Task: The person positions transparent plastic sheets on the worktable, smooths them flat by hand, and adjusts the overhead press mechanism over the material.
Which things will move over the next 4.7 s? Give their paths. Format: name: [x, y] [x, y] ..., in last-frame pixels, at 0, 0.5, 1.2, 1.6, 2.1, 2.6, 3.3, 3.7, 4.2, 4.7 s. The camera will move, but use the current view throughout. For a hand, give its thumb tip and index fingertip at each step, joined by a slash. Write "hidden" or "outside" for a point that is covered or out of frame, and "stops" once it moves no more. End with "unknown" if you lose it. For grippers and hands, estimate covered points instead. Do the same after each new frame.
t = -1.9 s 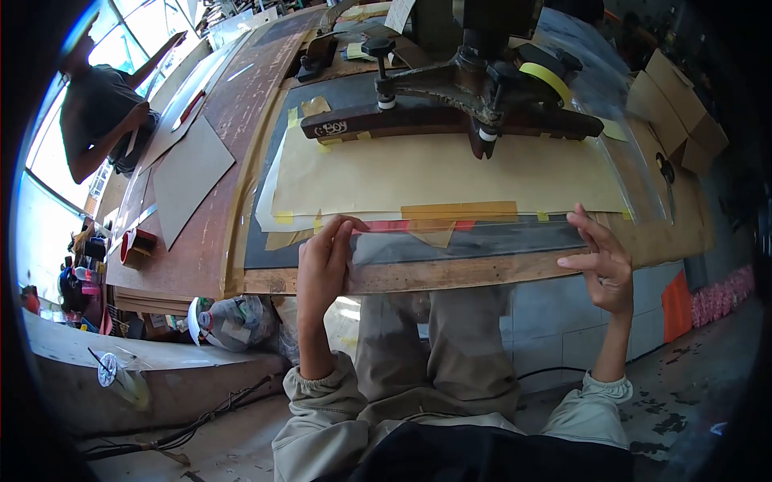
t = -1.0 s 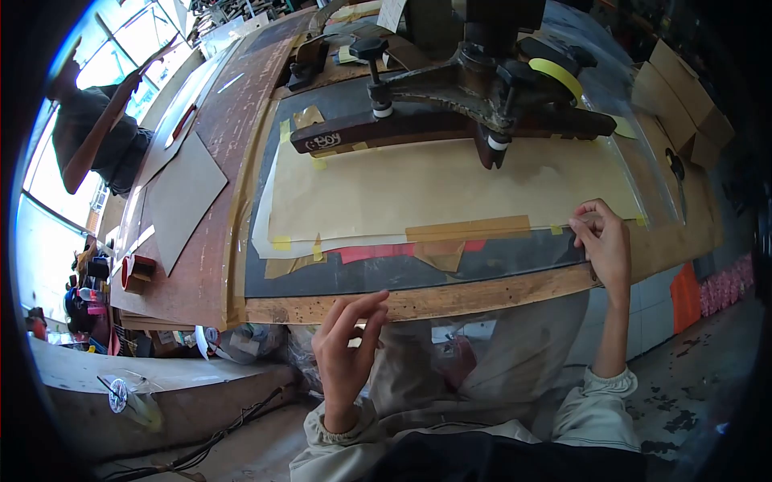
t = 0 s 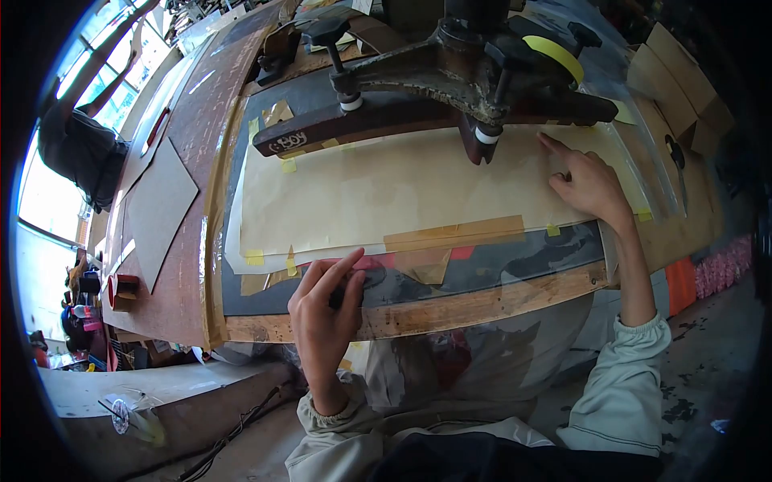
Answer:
transparent plastic sheet: [476, 259] [472, 251] [472, 245] [470, 242] [476, 238] [478, 231] [473, 240] stops
left hand: [358, 275]/[356, 248] [361, 259]/[356, 229] [358, 245]/[350, 220] [370, 232]/[346, 200] [388, 211]/[384, 175] [384, 208]/[387, 173] [385, 262]/[364, 211] [395, 311]/[370, 280] [376, 320]/[372, 282] [373, 324]/[377, 287]
right hand: [559, 177]/[544, 132] [558, 167]/[547, 128] [553, 150]/[554, 128] [553, 150]/[556, 131] [553, 149]/[558, 132] [552, 150]/[558, 135] [574, 243]/[593, 214] [528, 319]/[548, 266] [548, 301]/[544, 259] [550, 301]/[544, 260]

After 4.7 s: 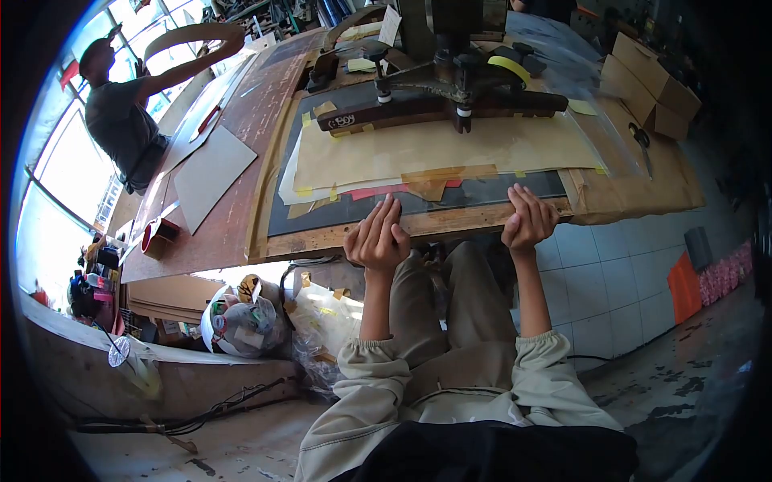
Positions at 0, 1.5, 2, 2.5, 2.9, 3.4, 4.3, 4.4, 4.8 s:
left hand: [392, 220]/[396, 201] [392, 221]/[398, 203] [392, 222]/[399, 204] [392, 221]/[399, 203] [392, 222]/[399, 204] [392, 222]/[398, 206] [397, 226]/[397, 208] [406, 230]/[399, 208] [413, 245]/[406, 214]
right hand: [519, 210]/[513, 188] [519, 210]/[512, 189] [518, 210]/[512, 188] [518, 209]/[512, 188] [519, 209]/[512, 189] [518, 210]/[512, 189] [491, 237]/[508, 194] [492, 243]/[502, 198] [515, 220]/[506, 196]

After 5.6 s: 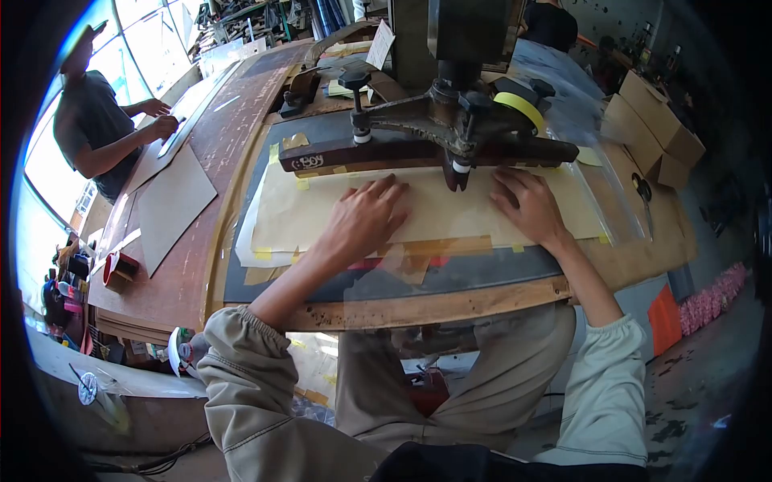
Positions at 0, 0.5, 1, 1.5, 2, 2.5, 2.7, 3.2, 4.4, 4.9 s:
transparent plastic sheet: [449, 253] [454, 255] [451, 279] [438, 291] [436, 297] [446, 297] [450, 278] [449, 258] [447, 248] [447, 243]
left hand: [405, 212]/[399, 185] [401, 213]/[404, 187] [394, 241]/[396, 211] [358, 231]/[366, 200] [349, 233]/[353, 221] [335, 259]/[354, 229] [348, 246]/[366, 209] [365, 229]/[375, 199] [369, 236]/[357, 186] [366, 229]/[356, 180]
right hand: [496, 196]/[498, 174] [488, 203]/[493, 180] [488, 226]/[494, 199] [515, 224]/[514, 201] [523, 228]/[520, 218] [531, 260]/[532, 238] [535, 237]/[536, 218] [526, 206]/[524, 187] [516, 199]/[513, 182] [519, 196]/[511, 176]

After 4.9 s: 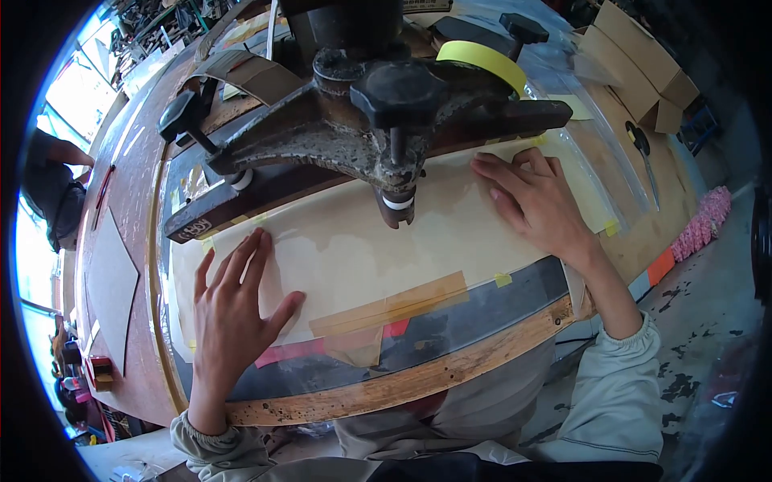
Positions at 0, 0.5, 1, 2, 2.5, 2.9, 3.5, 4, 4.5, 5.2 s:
transparent plastic sheet: [404, 289] [402, 287] [388, 293] [398, 286] stops
left hand: [294, 296]/[260, 235] [293, 291]/[261, 230] [293, 293]/[265, 245] [294, 290]/[272, 235] [291, 285]/[272, 235] [297, 285]/[271, 236] [298, 280]/[271, 230] stops
right hand: [497, 193]/[481, 167] [499, 189]/[484, 165] [502, 190]/[481, 163] [497, 194]/[481, 170] [497, 187]/[481, 162] [487, 205]/[483, 173] stops

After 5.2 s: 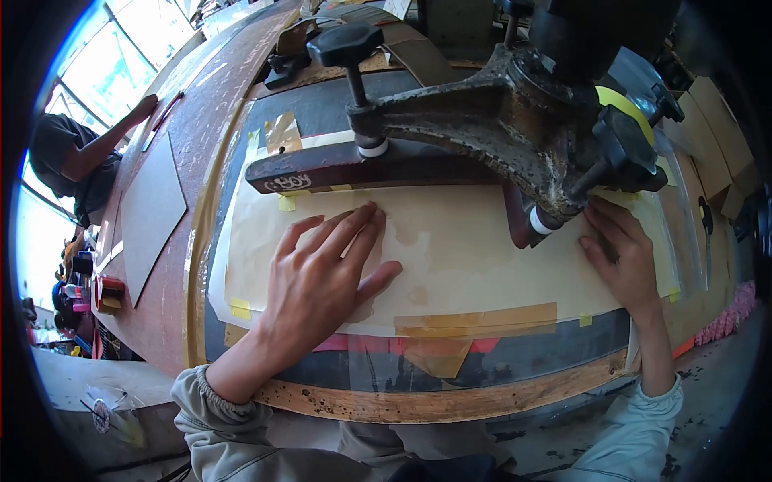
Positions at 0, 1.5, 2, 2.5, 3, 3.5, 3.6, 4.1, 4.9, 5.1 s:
left hand: [388, 265]/[376, 217] [387, 264]/[377, 218] [389, 264]/[376, 219] [387, 265]/[374, 219] [384, 266]/[376, 222] [373, 321]/[364, 290] [363, 368]/[352, 335] [367, 425]/[328, 388] [358, 406]/[330, 378] [359, 414]/[328, 379]
right hand: [585, 242]/[590, 208] [584, 242]/[589, 207] [585, 241]/[588, 205] [585, 241]/[588, 206] [589, 240]/[589, 211] [594, 294]/[596, 272] [596, 338]/[605, 311] [589, 391]/[598, 352] stops

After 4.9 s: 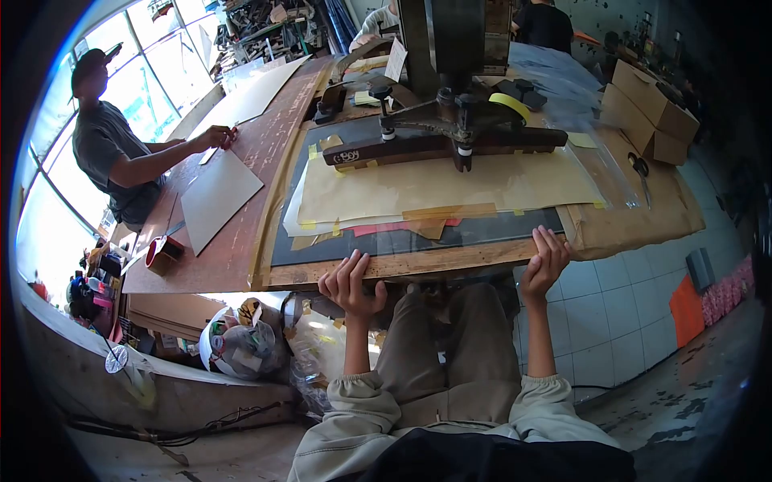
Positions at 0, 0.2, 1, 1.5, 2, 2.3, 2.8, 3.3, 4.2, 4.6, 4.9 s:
left hand: [382, 277]/[365, 255] [383, 278]/[364, 256] [382, 277]/[365, 256] [382, 278]/[363, 257] [381, 278]/[365, 256] [381, 278]/[365, 257] [383, 280]/[364, 258] [377, 281]/[365, 257] [384, 224]/[383, 195] stops

